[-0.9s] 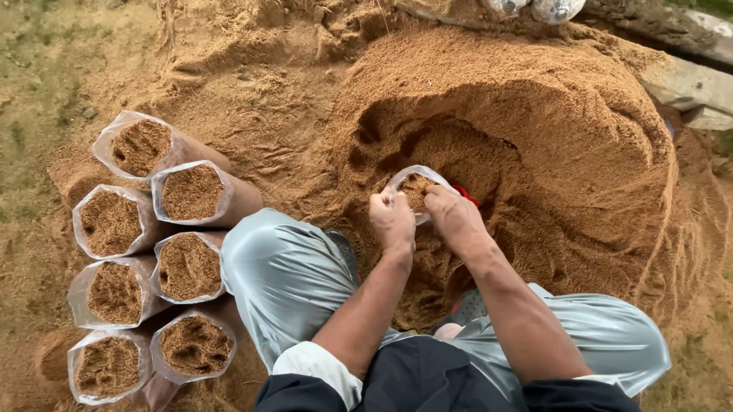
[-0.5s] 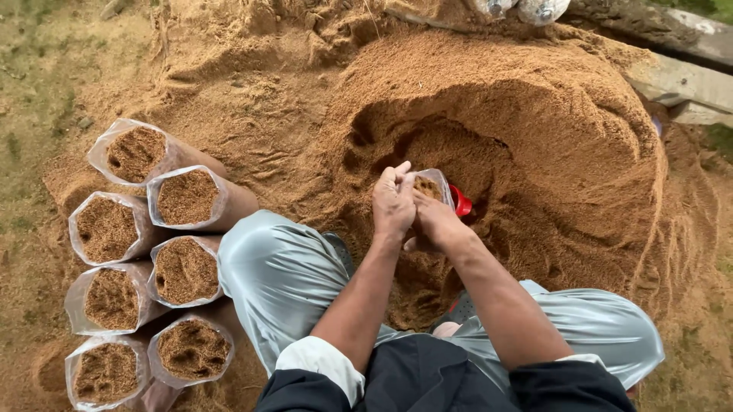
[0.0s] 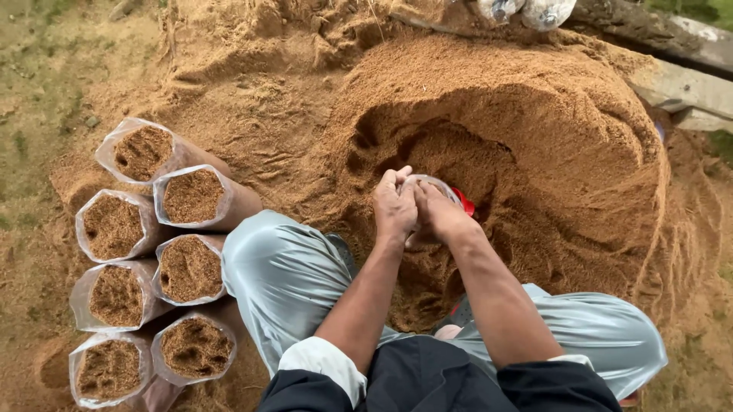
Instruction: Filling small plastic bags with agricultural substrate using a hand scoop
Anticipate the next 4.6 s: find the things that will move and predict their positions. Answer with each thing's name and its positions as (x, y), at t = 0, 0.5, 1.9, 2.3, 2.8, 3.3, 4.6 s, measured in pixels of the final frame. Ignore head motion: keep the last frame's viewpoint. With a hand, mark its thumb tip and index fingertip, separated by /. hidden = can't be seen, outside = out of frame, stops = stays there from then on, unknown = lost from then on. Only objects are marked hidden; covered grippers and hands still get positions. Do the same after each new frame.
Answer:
left hand: (412, 180)/(412, 186) (403, 175)/(402, 161) (406, 180)/(413, 168) (407, 188)/(404, 175) (408, 181)/(412, 168) (400, 183)/(399, 172) (410, 179)/(413, 167)
right hand: (419, 234)/(420, 194) (427, 228)/(420, 223) (417, 197)/(411, 186) (444, 208)/(441, 214) (422, 216)/(413, 200) (443, 209)/(439, 212) (421, 223)/(414, 216)

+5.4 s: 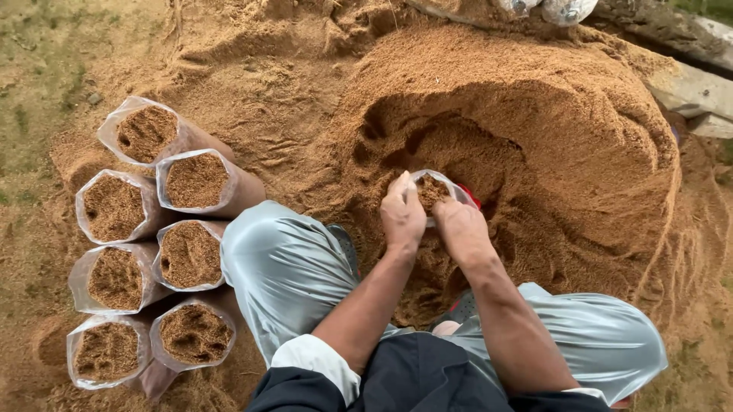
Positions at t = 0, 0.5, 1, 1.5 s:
left hand: (408, 185)/(403, 173) (413, 180)/(419, 164) (410, 182)/(400, 171) (413, 173)/(417, 161)
right hand: (448, 219)/(443, 220) (416, 227)/(409, 183) (446, 214)/(439, 214) (416, 213)/(412, 200)

